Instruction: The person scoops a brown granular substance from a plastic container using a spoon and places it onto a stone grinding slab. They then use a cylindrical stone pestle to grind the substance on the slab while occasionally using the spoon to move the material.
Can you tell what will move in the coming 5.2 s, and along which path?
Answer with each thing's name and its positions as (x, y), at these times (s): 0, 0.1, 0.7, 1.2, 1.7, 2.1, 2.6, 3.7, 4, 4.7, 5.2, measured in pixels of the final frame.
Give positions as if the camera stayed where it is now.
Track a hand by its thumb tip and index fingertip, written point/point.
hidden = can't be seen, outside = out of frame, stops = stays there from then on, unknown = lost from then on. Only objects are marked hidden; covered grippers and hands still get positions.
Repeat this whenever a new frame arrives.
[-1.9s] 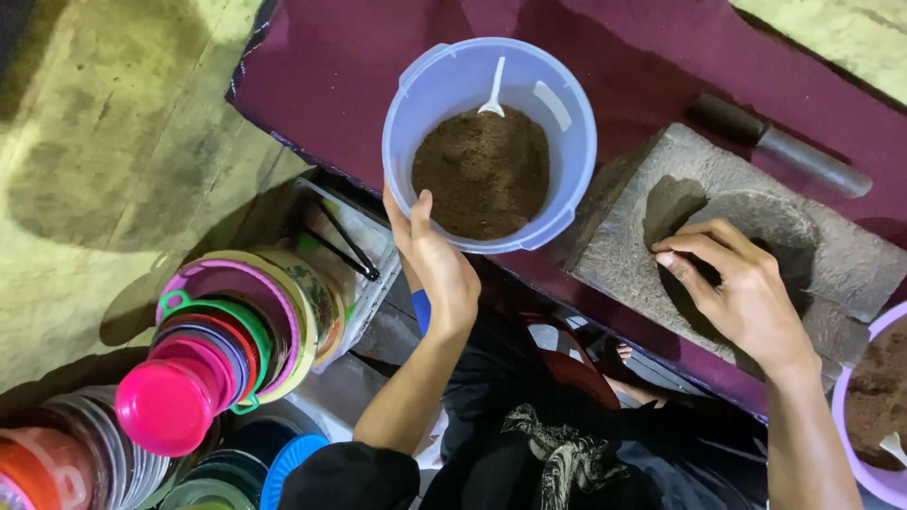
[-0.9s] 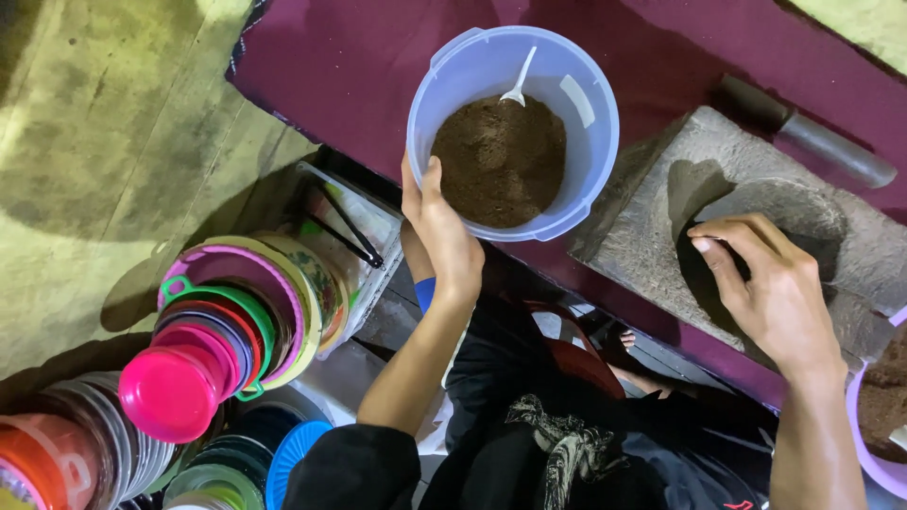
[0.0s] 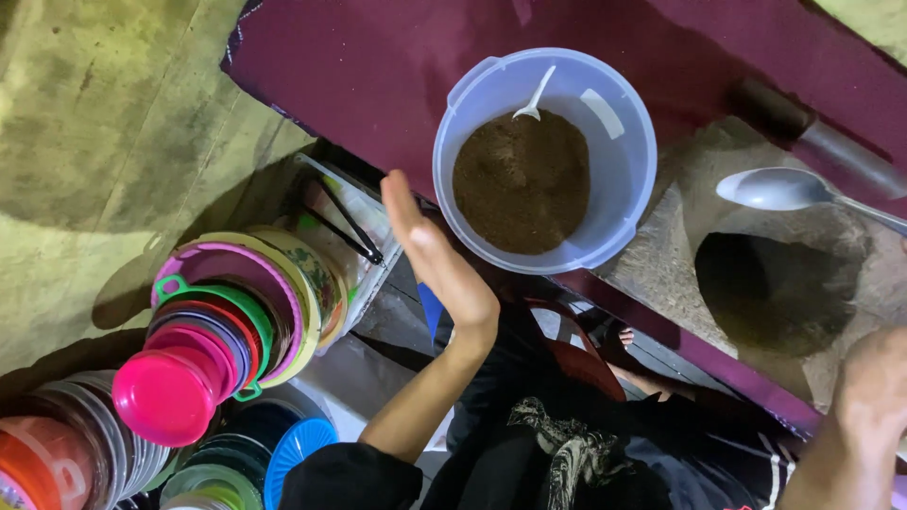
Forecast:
metal spoon: (822, 195) (706, 195) (561, 197) (551, 216) (565, 217) (504, 196) (555, 172) (477, 204) (536, 221) (526, 206) (520, 211)
left hand: (416, 236)/(382, 187) (423, 245)/(373, 190) (450, 209)/(419, 166) (450, 211)/(425, 168) (448, 211)/(421, 168) (449, 212)/(419, 169) (449, 209)/(427, 166) (445, 217)/(418, 175) stops
right hand: (898, 342)/outside (808, 227)/(810, 228) (572, 216)/(586, 216) (595, 236)/(569, 219) (616, 232)/(600, 222) (537, 218)/(529, 207) (585, 181)/(575, 172) (534, 239)/(495, 225) (614, 258)/(551, 248) (588, 242)/(547, 218) (539, 236)/(530, 221)

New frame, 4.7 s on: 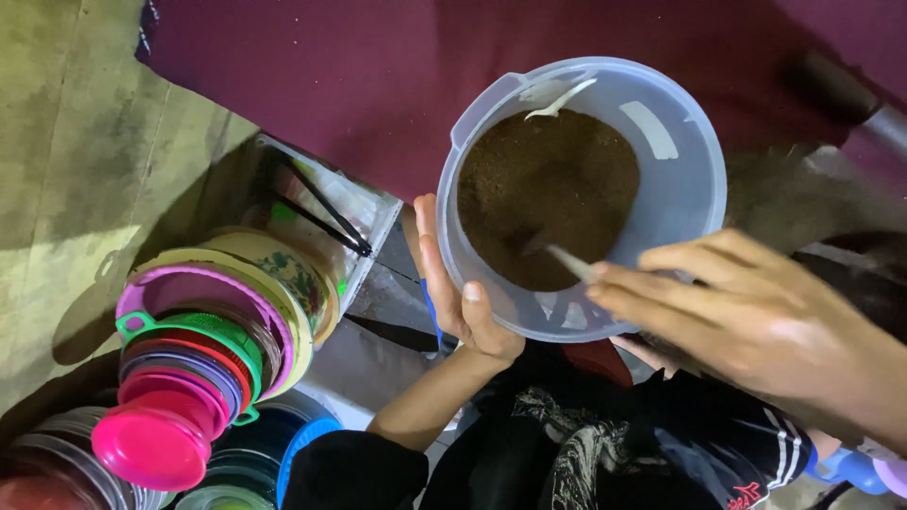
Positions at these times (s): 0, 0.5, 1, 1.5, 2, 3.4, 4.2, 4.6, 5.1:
metal spoon: (570, 262) (561, 265) (569, 260) (495, 223) (497, 204) (551, 207) (639, 164) (575, 222) (523, 185)
left hand: (470, 290)/(425, 242) (474, 287)/(429, 236) (473, 288)/(426, 241) (472, 287)/(414, 244) (472, 287)/(411, 248) (472, 288)/(434, 242) (447, 231)/(393, 158) (468, 210)/(431, 121) (459, 211)/(443, 139)
right hand: (654, 312)/(602, 287) (588, 299)/(575, 278) (616, 281)/(588, 262) (540, 237)/(491, 247) (552, 210)/(494, 222) (606, 226)/(575, 212) (696, 204)/(684, 182) (616, 251)/(582, 234) (608, 234)/(540, 204)

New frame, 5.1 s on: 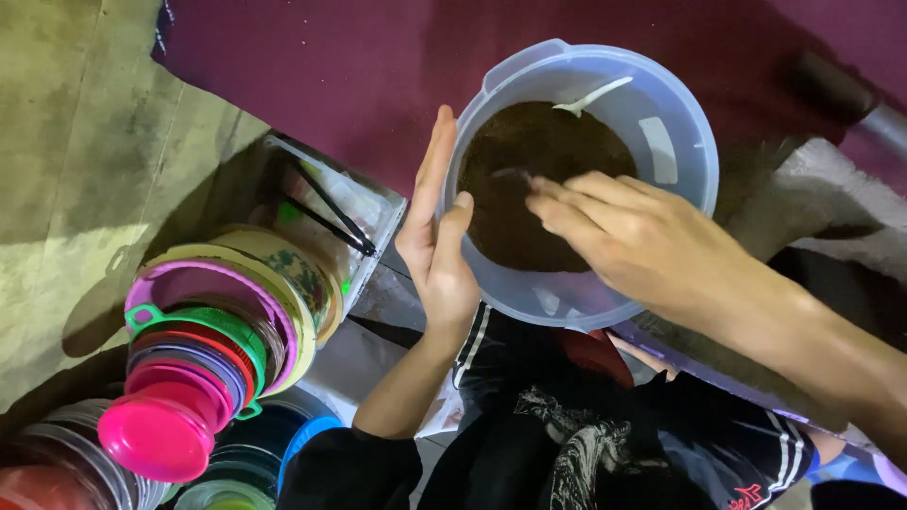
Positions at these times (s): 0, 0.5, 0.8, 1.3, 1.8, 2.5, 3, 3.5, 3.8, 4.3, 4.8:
metal spoon: (524, 178) (616, 174) (573, 186) (534, 121) (573, 207) (583, 206) (579, 199) (595, 207) (610, 197) (655, 185) (678, 190)
right hand: (607, 226)/(541, 196) (659, 209)/(638, 188) (610, 223)/(589, 197) (571, 166)/(543, 144) (665, 261)/(594, 229) (648, 250)/(601, 224) (631, 226)/(612, 195) (605, 196)/(593, 189) (623, 182)/(610, 183) (712, 161)/(677, 169) (745, 155)/(705, 171)

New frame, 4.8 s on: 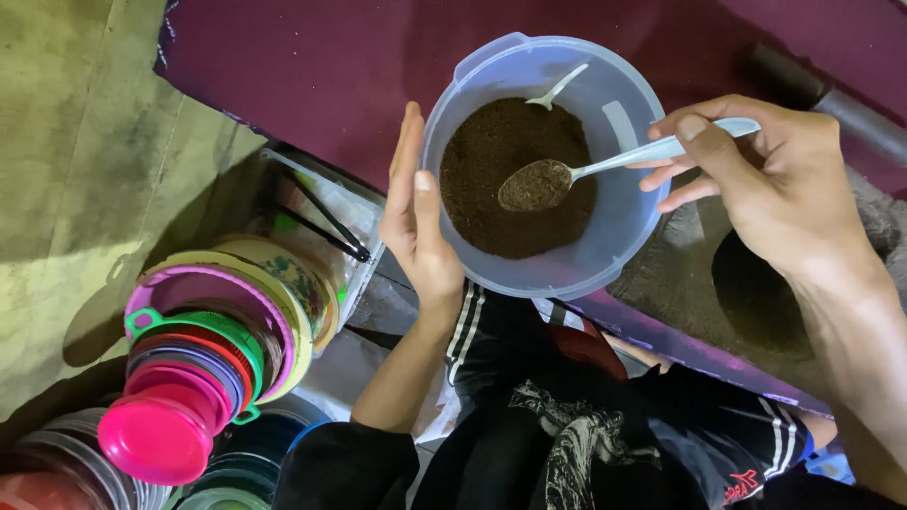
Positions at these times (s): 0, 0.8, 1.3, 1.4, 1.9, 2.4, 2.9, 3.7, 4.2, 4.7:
metal spoon: (624, 159) (904, 276) outside outside (894, 296) outside (671, 203) (538, 182) (570, 147) (596, 157)
left hand: (423, 177)/(414, 122) (669, 298)/(761, 185) (823, 312)/(895, 221) (833, 325)/(877, 226) (797, 351)/(836, 259) (657, 418)/(719, 317) (380, 339)/(378, 244) (409, 202)/(382, 154) (410, 205)/(379, 159) (409, 211)/(375, 165)
right hand: (675, 122)/(647, 141) outside outside outside (894, 339)/outside outside (741, 237)/(709, 194) (539, 171)/(532, 169) (610, 118)/(587, 129) (651, 121)/(625, 140)

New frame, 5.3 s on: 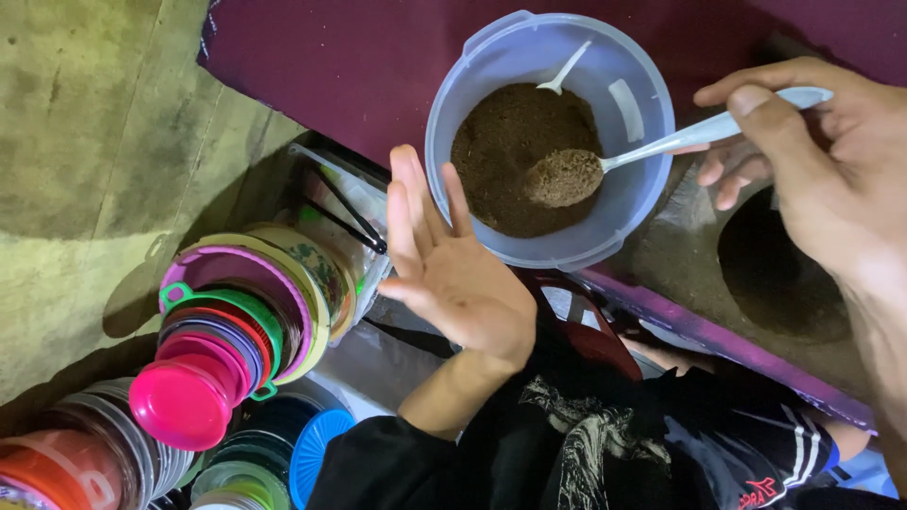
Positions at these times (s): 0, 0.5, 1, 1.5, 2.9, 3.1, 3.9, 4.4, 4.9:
metal spoon: (669, 143) (870, 212) outside (892, 258) (625, 144) (595, 152) (558, 139) (589, 130) (626, 137)
left hand: (385, 287)/(394, 184) (574, 250)/(671, 150) (754, 230)/(895, 174) (755, 247)/(814, 163) (424, 228)/(415, 169) (447, 183)/(423, 132) (441, 189)/(436, 142) (438, 189)/(430, 142) (400, 288)/(407, 198)
right hand: (738, 90)/(707, 98) outside outside (897, 303)/(905, 291) (661, 156)/(655, 138) (628, 152)/(625, 157) (580, 110)/(576, 118) (626, 93)/(616, 110) (684, 85)/(664, 99)

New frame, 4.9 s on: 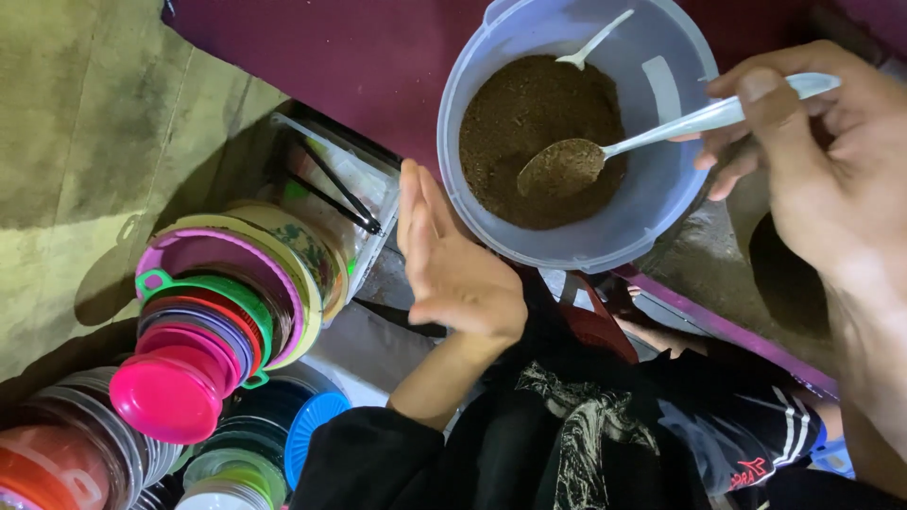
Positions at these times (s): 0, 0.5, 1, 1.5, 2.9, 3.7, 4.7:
metal spoon: (672, 130) (814, 222) outside outside (617, 104) (659, 135) (674, 137)
left hand: (415, 304)/(423, 202) (509, 272)/(626, 156) (768, 222)/outside (820, 297)/outside (458, 191)/(427, 131) (437, 260)/(417, 186) (435, 289)/(421, 220)
right hand: (753, 73)/(720, 88) outside outside outside (659, 100)/(653, 97) (724, 118)/(710, 112) (747, 115)/(725, 119)

